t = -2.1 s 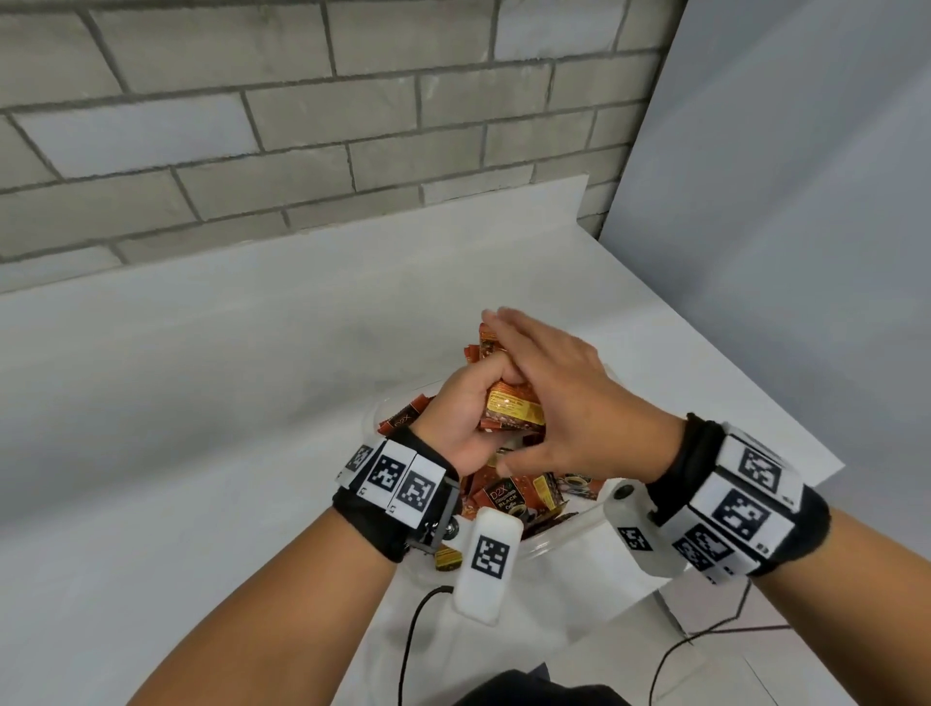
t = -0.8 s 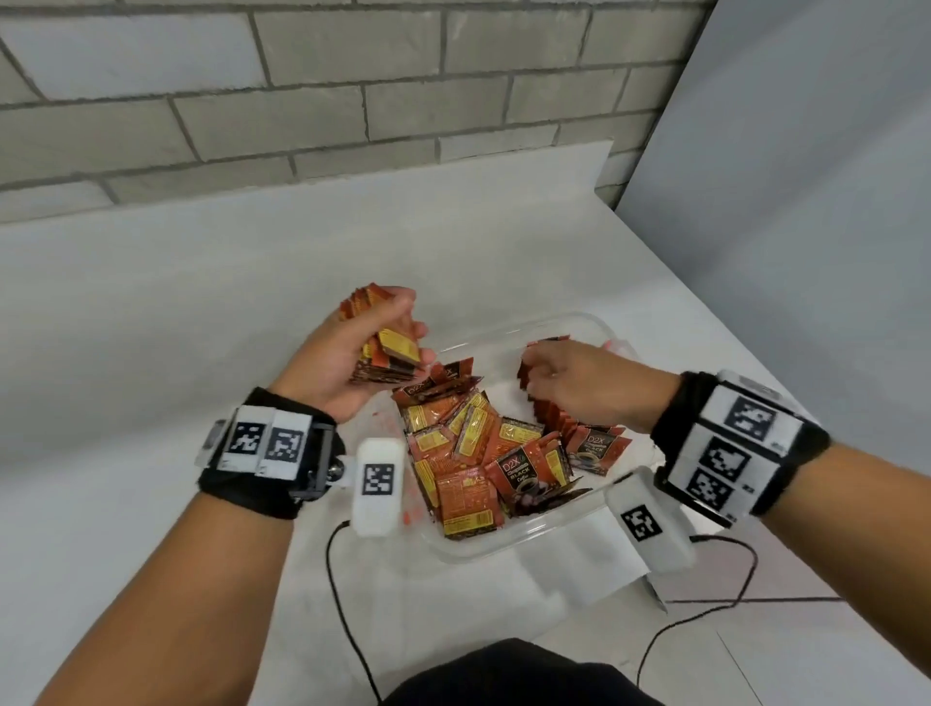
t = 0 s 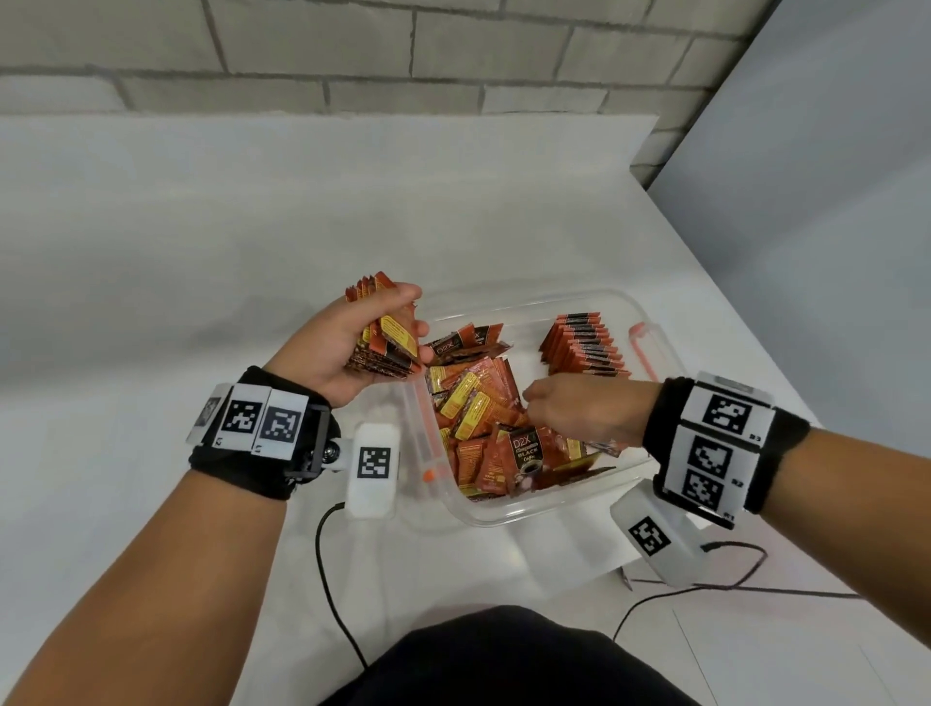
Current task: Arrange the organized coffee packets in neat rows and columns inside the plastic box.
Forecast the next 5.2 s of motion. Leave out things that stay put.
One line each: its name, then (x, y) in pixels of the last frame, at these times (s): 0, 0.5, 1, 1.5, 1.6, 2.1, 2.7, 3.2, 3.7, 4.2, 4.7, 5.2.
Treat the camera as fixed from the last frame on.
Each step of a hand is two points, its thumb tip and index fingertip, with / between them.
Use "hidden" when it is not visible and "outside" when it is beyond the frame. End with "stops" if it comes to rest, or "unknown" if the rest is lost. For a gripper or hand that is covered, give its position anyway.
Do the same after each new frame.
stack of orange coffee packets: (384, 328) (383, 328) (383, 329) (381, 329) (384, 329) (385, 328) (565, 342) (554, 343) (537, 318) (541, 312) (506, 315) (504, 321)
orange coffee packet: hidden hidden hidden hidden hidden hidden (609, 343) (655, 311) (614, 329) (615, 310) (652, 448) (624, 451)
orange coffee packet: hidden hidden hidden hidden hidden hidden hidden (559, 352) (544, 322) (547, 313) (514, 320) (511, 325)
left hand: (424, 288)/(430, 290) (418, 291)/(428, 292) (414, 291)/(428, 292) (420, 290)/(426, 293) (422, 293)/(427, 295) (426, 292)/(428, 291) (606, 331)/(605, 297) (572, 333)/(599, 296) (584, 321)/(584, 268) (585, 326)/(586, 261) (545, 289)/(539, 266) (548, 298)/(539, 275)
right hand: (525, 414)/(523, 423) (525, 411)/(527, 401) (519, 421)/(534, 423) (503, 426)/(515, 445) (489, 418)/(506, 427) (523, 374)/(522, 383) (618, 345)/(613, 284) (628, 324)/(662, 315) (608, 331)/(620, 291) (615, 326)/(609, 299) (661, 435)/(651, 432) (639, 433)/(646, 440)

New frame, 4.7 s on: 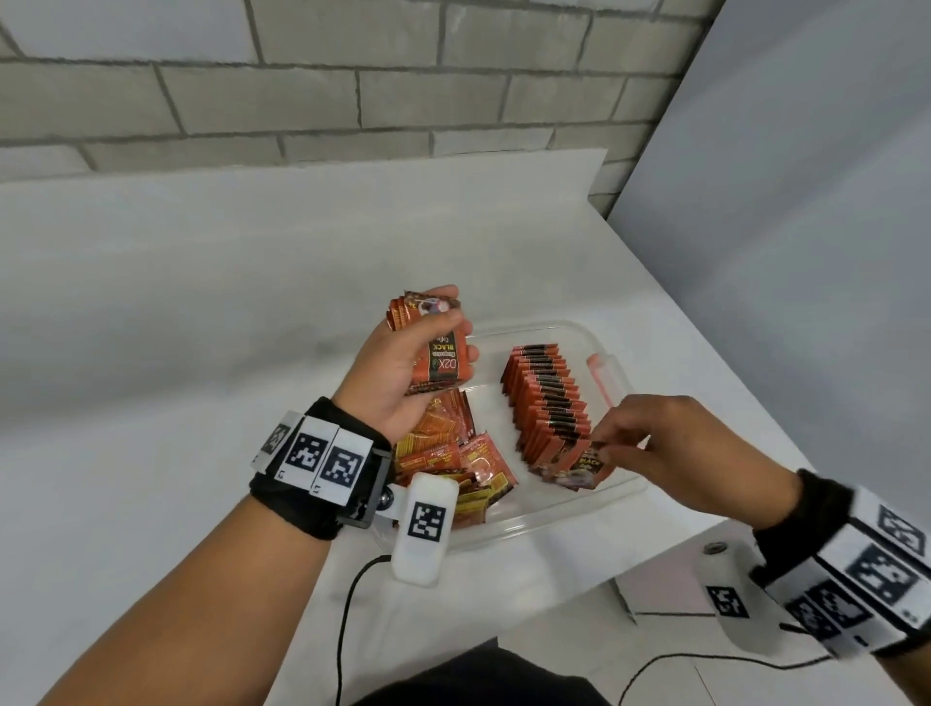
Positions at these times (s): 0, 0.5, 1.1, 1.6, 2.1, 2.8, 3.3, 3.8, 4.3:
stack of orange coffee packets: (431, 342) (430, 347) (429, 348) (459, 368) (456, 371) (470, 377) (465, 363) (473, 368) (476, 374)
orange coffee packet: (582, 466) (564, 471) (563, 475) (572, 477) (572, 477) (572, 477) hidden hidden hidden
orange coffee packet: (439, 346) (435, 353) (434, 354) (472, 372) (495, 367) (532, 378) (572, 473) (566, 475) (564, 476)
left hand: (463, 314)/(463, 294) (466, 323)/(465, 302) (460, 324)/(467, 303) (480, 352)/(493, 327) (505, 361)/(511, 335) (510, 388)/(516, 333) (499, 340)/(503, 323) (507, 347)/(511, 330) (508, 350)/(514, 341)
right hand: (599, 453)/(589, 451) (586, 453)/(592, 459) (584, 452)/(588, 452) (560, 383)/(567, 372) (520, 386)/(529, 359) (558, 367)/(552, 347) (594, 467)/(588, 466) (589, 458)/(587, 462) (581, 466)/(587, 456)

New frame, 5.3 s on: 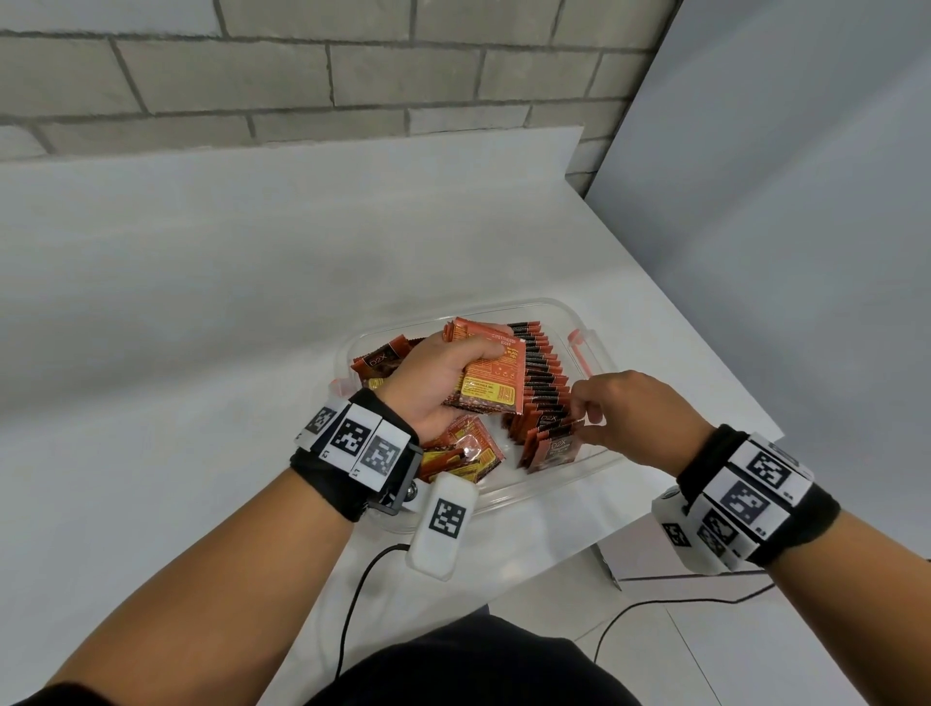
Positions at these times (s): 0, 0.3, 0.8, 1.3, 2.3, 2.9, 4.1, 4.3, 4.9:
stack of orange coffee packets: (486, 367) (487, 366) (492, 368) (493, 370) (514, 355) (490, 341) (496, 353) (508, 365) (499, 363)
orange coffee packet: (490, 371) (493, 370) (499, 371) (522, 361) (568, 354) (575, 428) (554, 443) (560, 450) hidden
orange coffee packet: hidden hidden hidden hidden hidden (492, 344) (499, 357) (515, 368) (538, 361)
left hand: (505, 348)/(514, 336) (508, 347)/(517, 335) (512, 350)/(522, 340) (518, 320)/(535, 337) (557, 356)/(564, 334) (512, 309)/(523, 308) (510, 331)/(522, 330) (529, 349)/(541, 339) (534, 328)/(539, 319)
right hand: (574, 430)/(579, 419) (575, 427)/(578, 420) (564, 427)/(570, 409) (559, 357)/(572, 358) (590, 357)/(578, 323) (603, 405)/(569, 401) (576, 435)/(576, 423) (574, 383)/(579, 370) (565, 374)/(570, 363)

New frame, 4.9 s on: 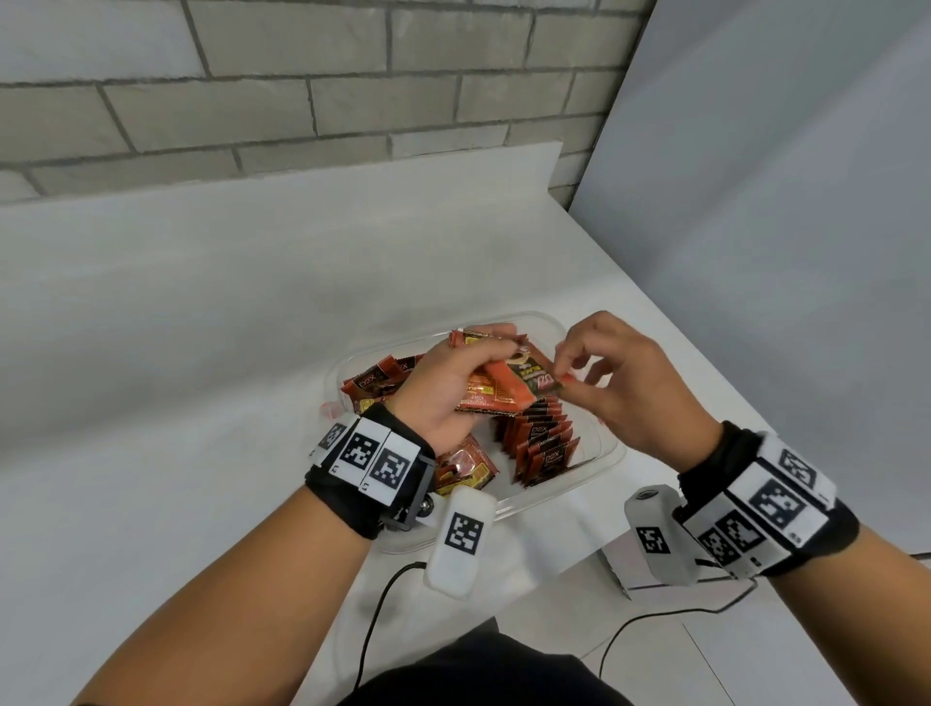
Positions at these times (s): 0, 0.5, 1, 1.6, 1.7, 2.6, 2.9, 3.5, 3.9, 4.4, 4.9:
stack of orange coffee packets: (484, 378) (490, 362) (474, 362) (478, 371) (478, 371) (478, 385) (493, 388) (488, 379) (495, 381) (483, 406) (504, 413)
orange coffee packet: (521, 376) (536, 356) (568, 426) (552, 451) (551, 455) (547, 456) (559, 463) hidden hidden hidden hidden
orange coffee packet: hidden hidden (478, 368) (481, 376) (481, 377) (480, 389) (496, 392) (525, 368) (542, 382) (578, 442) (561, 457)
left hand: (517, 343)/(522, 334) (530, 352)/(526, 313) (498, 327)/(504, 318) (506, 333)/(511, 328) (505, 334)/(510, 328) (503, 347)/(507, 346) (501, 365)/(517, 346) (520, 340)/(524, 335) (533, 376)/(541, 342) (522, 359)/(523, 376) (550, 370)/(548, 388)
right hand: (550, 387)/(553, 376) (553, 369)/(555, 363) (588, 402)/(574, 412) (558, 441)/(541, 443) (562, 445)/(546, 442) (563, 457)/(563, 447) (572, 394)/(572, 384) (540, 399)/(550, 382) (548, 367)/(544, 314) (589, 424)/(575, 428) (570, 437)/(560, 444)

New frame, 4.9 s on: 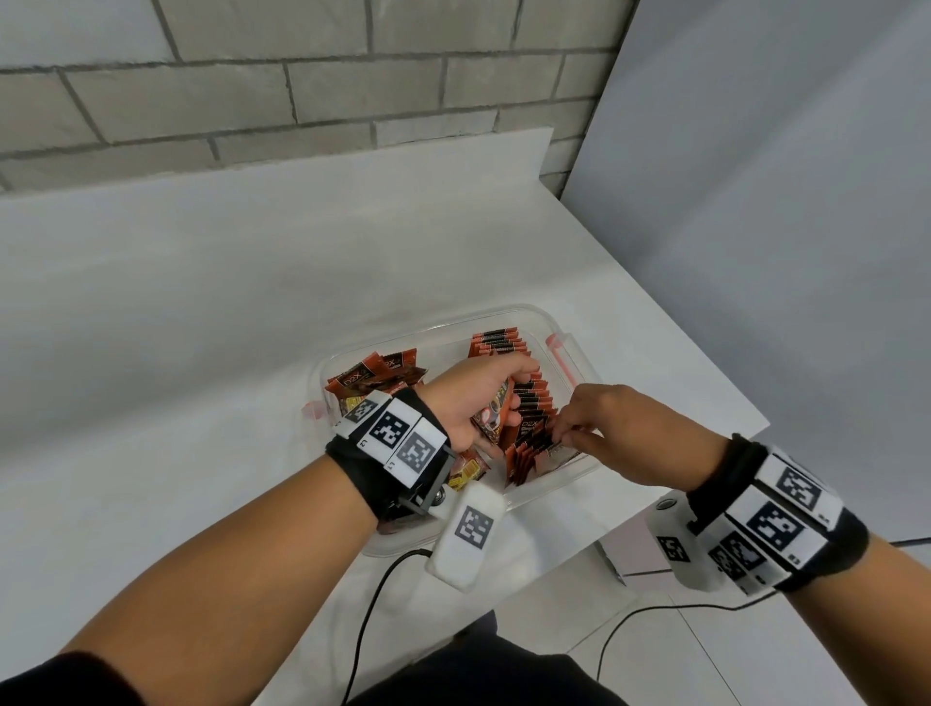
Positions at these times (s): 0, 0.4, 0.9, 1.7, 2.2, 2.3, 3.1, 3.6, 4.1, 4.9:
stack of orange coffee packets: (493, 409) (492, 414) (495, 412) (491, 417) (495, 415) (493, 416) (496, 413) (499, 412) (506, 409) (482, 390)
left hand: (539, 365)/(537, 383) (539, 372)/(537, 390) (538, 370)/(536, 385) (538, 373)/(535, 387) (538, 371)/(537, 388) (537, 370)/(536, 388) (535, 367)/(536, 384) (538, 364)/(536, 383) (542, 367)/(544, 388) (517, 344)/(521, 365)
right hand: (561, 432)/(550, 440) (560, 433)/(553, 448) (558, 444)/(543, 426) (549, 447)/(543, 429) (550, 445)/(548, 434) (550, 443)/(550, 434) (552, 442)/(558, 403) stops

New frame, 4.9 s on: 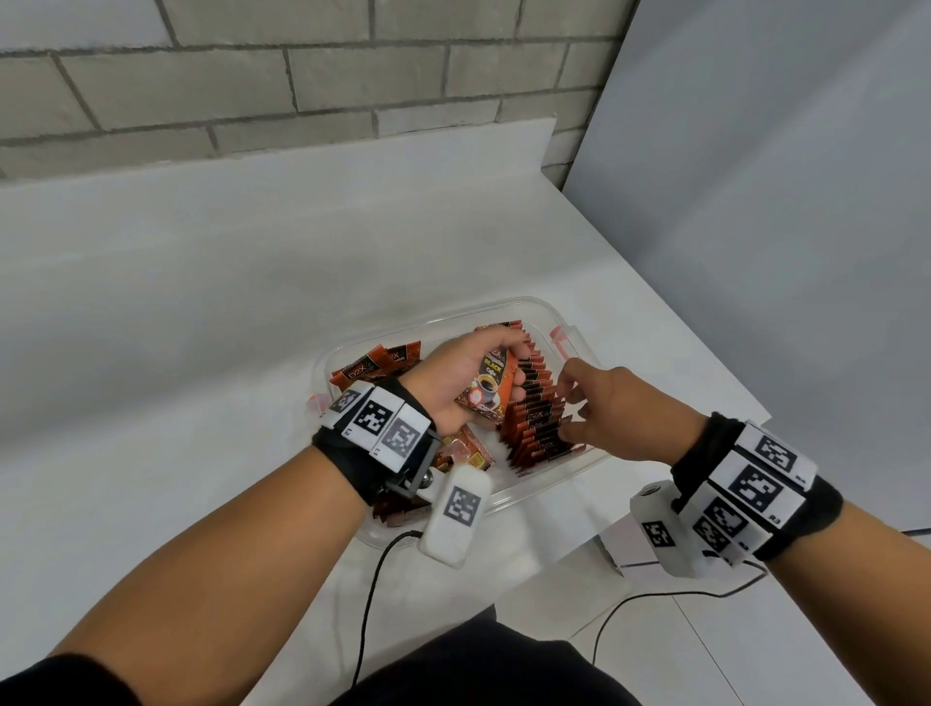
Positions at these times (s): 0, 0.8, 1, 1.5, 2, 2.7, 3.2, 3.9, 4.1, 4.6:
stack of orange coffee packets: (489, 383) (417, 368) (420, 367) (420, 366) (422, 366) (423, 367) (423, 370) (425, 372) (425, 371) (421, 364)
left hand: (524, 336)/(529, 357) (448, 317)/(456, 335) (453, 314)/(459, 332) (452, 312)/(460, 330) (453, 314)/(461, 331) (453, 316)/(461, 332) (455, 318)/(461, 335) (456, 320)/(462, 336) (456, 319)/(462, 336) (450, 311)/(459, 326)
right hand: (558, 430)/(561, 398) (509, 380)/(547, 349) (490, 377)/(539, 338) (494, 386)/(535, 332) (477, 405)/(524, 335) (494, 410)/(523, 332) (498, 403)/(529, 339) (501, 415)/(528, 334) (504, 409)/(531, 335) (495, 393)/(525, 342)

